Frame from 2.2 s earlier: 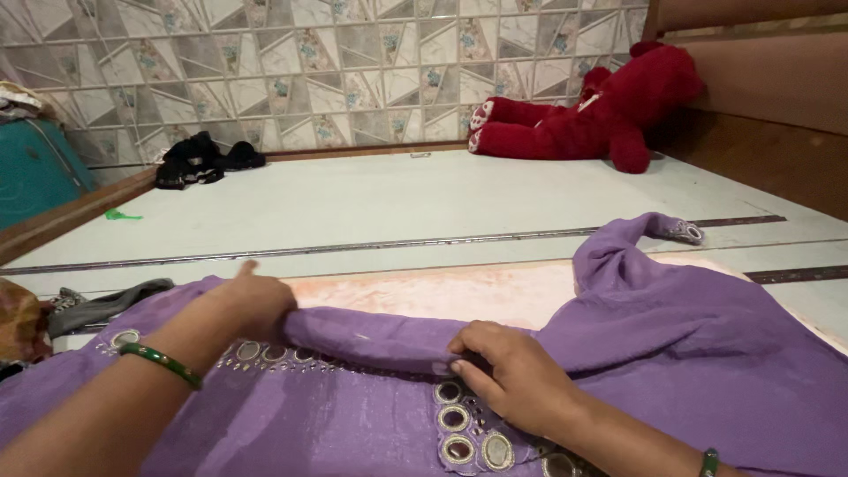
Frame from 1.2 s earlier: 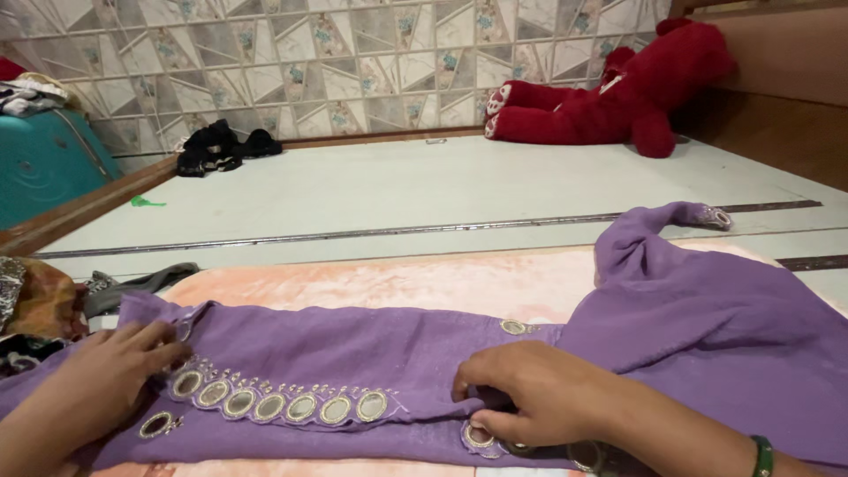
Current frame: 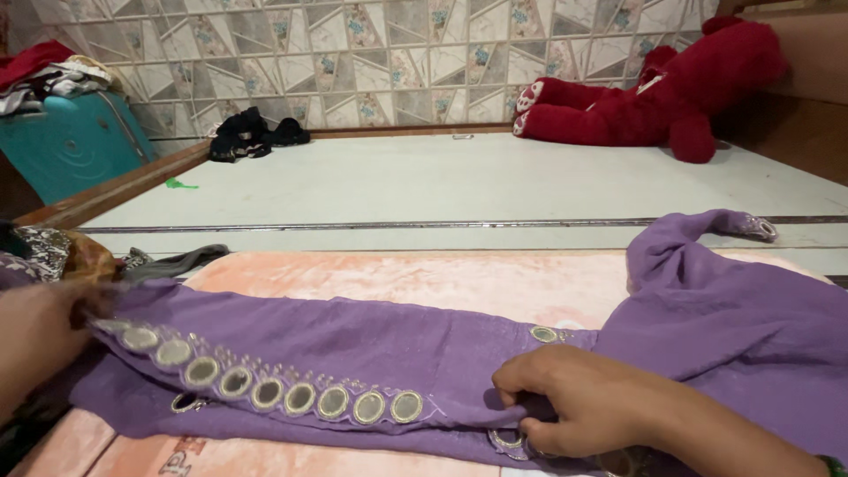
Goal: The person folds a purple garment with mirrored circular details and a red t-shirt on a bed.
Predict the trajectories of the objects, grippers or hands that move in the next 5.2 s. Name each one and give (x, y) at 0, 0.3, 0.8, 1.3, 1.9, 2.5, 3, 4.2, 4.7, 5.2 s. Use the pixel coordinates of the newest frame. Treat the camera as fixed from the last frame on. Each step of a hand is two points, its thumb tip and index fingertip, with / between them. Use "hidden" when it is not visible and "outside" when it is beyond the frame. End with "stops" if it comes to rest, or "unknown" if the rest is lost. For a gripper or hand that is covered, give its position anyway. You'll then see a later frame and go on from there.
purple garment with mirrored circles: (470, 378) (477, 379) (470, 379) (464, 379) (468, 381) (469, 382) (460, 383) (460, 383) (484, 377) (622, 388)
left hand: (101, 328)/(96, 310) (90, 355)/(102, 348) (104, 336)/(73, 323) (181, 286)/(166, 265) (104, 298)/(122, 296) (146, 294)/(154, 291) (180, 279)/(164, 263) (469, 422)/(459, 326) (451, 416)/(455, 323) (445, 367)/(432, 323)
right hand: (537, 431)/(521, 407) (539, 436)/(523, 410) (528, 453)/(523, 423) (479, 437)/(444, 377) (483, 443)/(449, 388) (481, 443)/(447, 388) (478, 444)/(444, 390) (556, 427)/(578, 410) outside/(812, 367) outside

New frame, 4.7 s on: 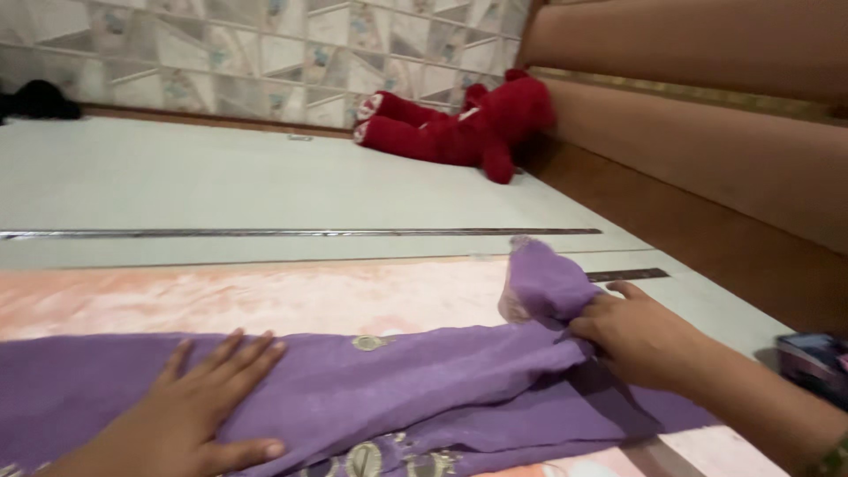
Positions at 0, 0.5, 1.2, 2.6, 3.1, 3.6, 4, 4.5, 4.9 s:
purple garment with mirrored circles: (318, 397) (448, 384) (479, 377) (444, 400) (414, 393) (391, 389) (369, 389) (434, 400) (473, 406)
left hand: (281, 449)/(283, 343) (277, 391)/(260, 343) (605, 272)/(596, 260) (565, 371)/(547, 331) (573, 376)/(546, 332) (583, 382)/(558, 334) (584, 378)/(570, 341) (631, 366)/(622, 334) (682, 395)/(669, 383)
right hand: (597, 354)/(572, 337) (654, 344)/(641, 330) (687, 327)/(685, 318) (748, 293)/(726, 297) (680, 375)/(666, 365) (634, 332)/(630, 311) (624, 341)/(624, 297) (692, 368)/(676, 362) (785, 447)/(761, 419)

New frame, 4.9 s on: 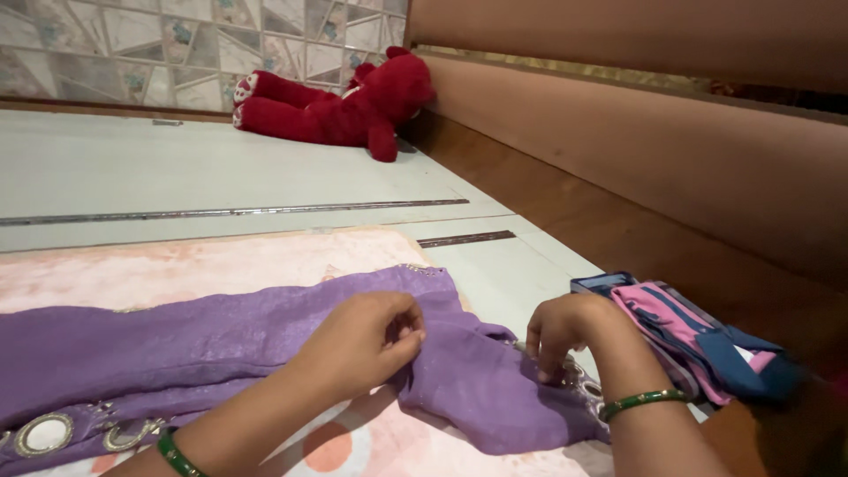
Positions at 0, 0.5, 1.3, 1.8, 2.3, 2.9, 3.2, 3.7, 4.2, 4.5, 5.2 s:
purple garment with mirrored circles: (152, 371) (164, 365) (106, 369) (22, 382) (21, 380) (34, 380) (8, 388) (2, 392) (9, 394) (7, 392) (51, 377)
left hand: (419, 341)/(416, 332) (481, 350)/(444, 318) (203, 454)/(203, 373) (61, 440)/(90, 416) outside/(15, 327) (4, 375)/outside outside outside outside outside outside
right hand: (547, 379)/(540, 359) (429, 287)/(421, 290) (438, 314)/(419, 287) (428, 279)/(427, 271) (353, 268)/(355, 225) (355, 354)/(328, 326) (351, 343)/(335, 337) (348, 356)/(332, 346) (348, 356)/(335, 348) (344, 351)/(338, 345) (311, 347)/(347, 299)

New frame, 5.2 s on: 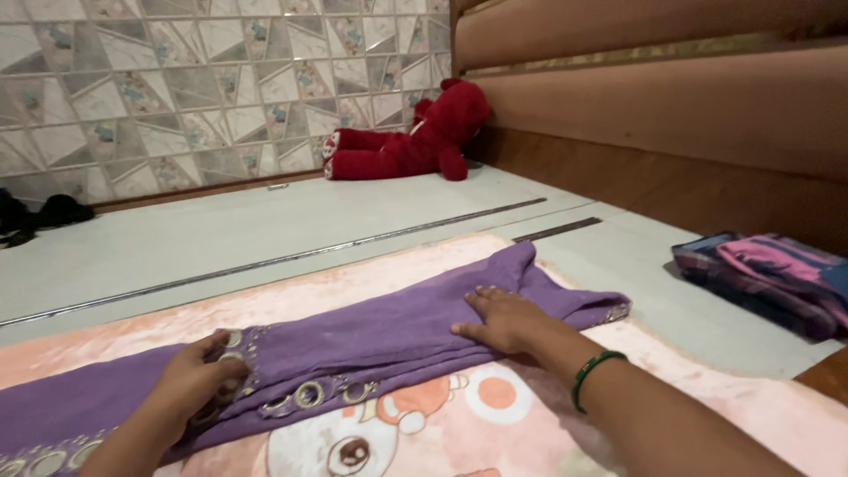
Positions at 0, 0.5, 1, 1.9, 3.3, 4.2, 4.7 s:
left hand: (244, 371)/(233, 341) (240, 358)/(219, 336) (304, 368)/(275, 330) (300, 357)/(279, 332) outside outside outside
right hand: (454, 331)/(470, 293) (464, 310)/(489, 284) (369, 330)/(380, 284) (466, 299)/(478, 268) (298, 439)/(284, 381) (297, 434)/(286, 377) (303, 435)/(290, 377)

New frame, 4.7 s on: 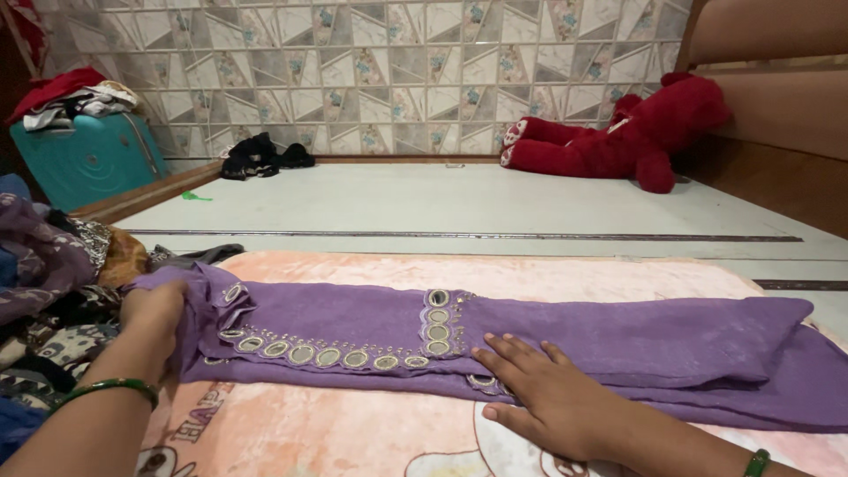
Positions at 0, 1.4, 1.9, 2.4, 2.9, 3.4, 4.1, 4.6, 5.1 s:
left hand: (187, 283)/(171, 296) (236, 315)/(237, 300) (235, 296)/(235, 282) (225, 309)/(219, 307) (205, 310)/(198, 309) (186, 317)/(197, 307) (218, 312)/(216, 311) (212, 317)/(220, 313) (212, 313)/(221, 303)

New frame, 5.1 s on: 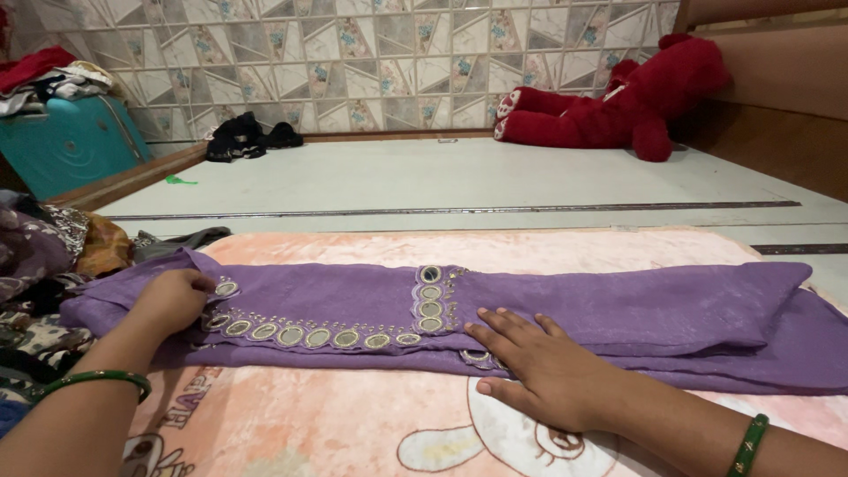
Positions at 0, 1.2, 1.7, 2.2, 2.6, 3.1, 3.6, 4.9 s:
left hand: (201, 296)/(210, 286) (140, 300)/(79, 310) (129, 323)/(119, 302) (135, 287)/(111, 272) (142, 280)/(124, 265) (111, 293)/(100, 262) (136, 309)/(112, 311) (154, 237)/(128, 228)

